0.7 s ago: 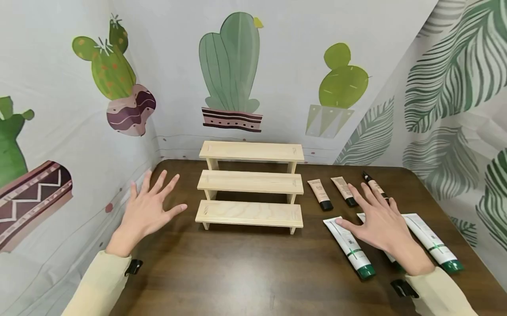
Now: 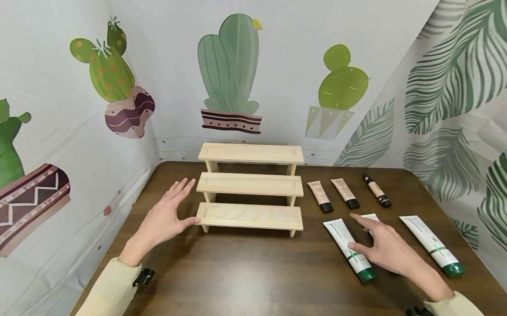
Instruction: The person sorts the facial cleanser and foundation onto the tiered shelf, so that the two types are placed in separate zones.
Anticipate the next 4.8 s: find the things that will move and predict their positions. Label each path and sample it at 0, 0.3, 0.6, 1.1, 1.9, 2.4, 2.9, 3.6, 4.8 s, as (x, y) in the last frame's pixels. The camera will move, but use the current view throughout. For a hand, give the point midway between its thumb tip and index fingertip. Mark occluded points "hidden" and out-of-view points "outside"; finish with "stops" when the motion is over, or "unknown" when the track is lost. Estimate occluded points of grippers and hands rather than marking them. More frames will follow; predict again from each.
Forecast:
white cleanser tube with green cap: (349, 250) (349, 250) (349, 250) (349, 250) (346, 246) (343, 245) (343, 245) (342, 244) (344, 240)
right hand: (350, 231) (351, 239) stops

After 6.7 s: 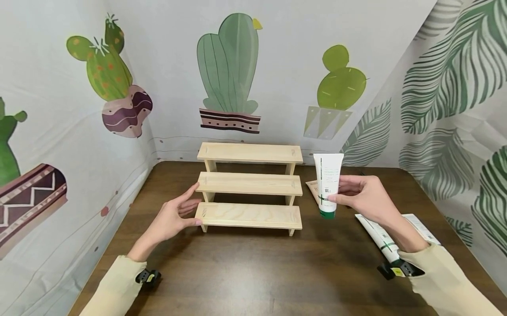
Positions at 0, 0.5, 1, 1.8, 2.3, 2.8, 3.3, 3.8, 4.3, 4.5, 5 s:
white cleanser tube with green cap: (327, 184) (305, 173) (279, 154) (248, 131) (231, 124) (220, 124) (217, 126) stops
right hand: (329, 190) (307, 177) (281, 160) (249, 135) (233, 128) (222, 127) (219, 129) (219, 129) (219, 129) (221, 131) (242, 133)

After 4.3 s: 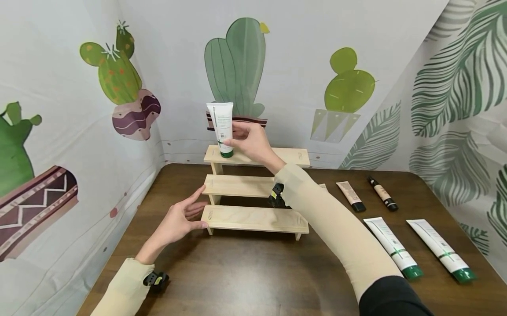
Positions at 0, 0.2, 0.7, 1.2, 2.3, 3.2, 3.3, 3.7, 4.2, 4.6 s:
right hand: (226, 132) (228, 133) (248, 136) (287, 154) (392, 226) (402, 245) (401, 244) (400, 243) (396, 243) (389, 241)

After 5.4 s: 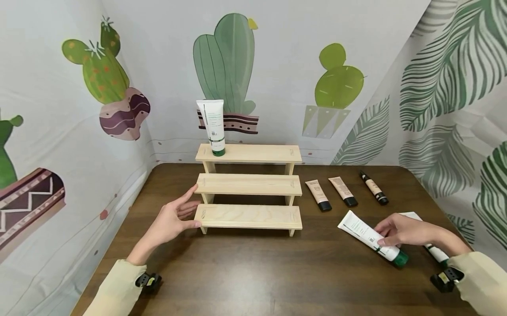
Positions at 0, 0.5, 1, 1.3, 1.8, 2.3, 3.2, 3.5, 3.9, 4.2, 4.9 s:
white cleanser tube with green cap: (372, 239) (370, 240) (361, 231) (356, 223) (345, 210) (335, 194) (309, 167) (300, 151) (286, 139) (273, 132) (256, 125)
right hand: (378, 241) (377, 246) (368, 234) (361, 228) (350, 216) (338, 201) (311, 173) (300, 159) (287, 146) (274, 138) (258, 131)

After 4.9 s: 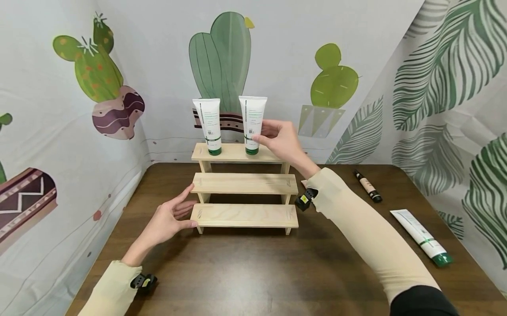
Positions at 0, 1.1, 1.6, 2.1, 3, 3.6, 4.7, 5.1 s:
right hand: (254, 130) (248, 131) (247, 131) (247, 132) (273, 142) (308, 165) (362, 195) (381, 204)

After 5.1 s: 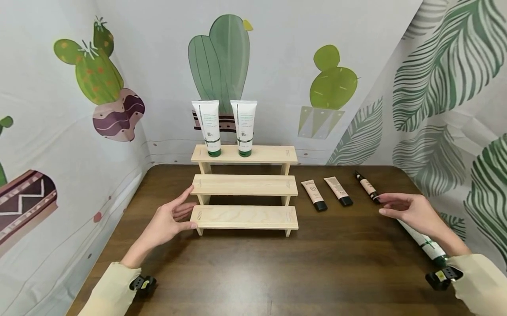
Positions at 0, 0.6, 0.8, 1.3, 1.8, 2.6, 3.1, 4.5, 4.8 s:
white cleanser tube with green cap: (424, 242) (424, 242) (424, 242) (424, 242) (420, 237) (403, 234) (402, 234) (395, 237) (396, 239)
right hand: (382, 205) (412, 216) (417, 221) (423, 226) (418, 225) (401, 225) (407, 231) (396, 235) (397, 237)

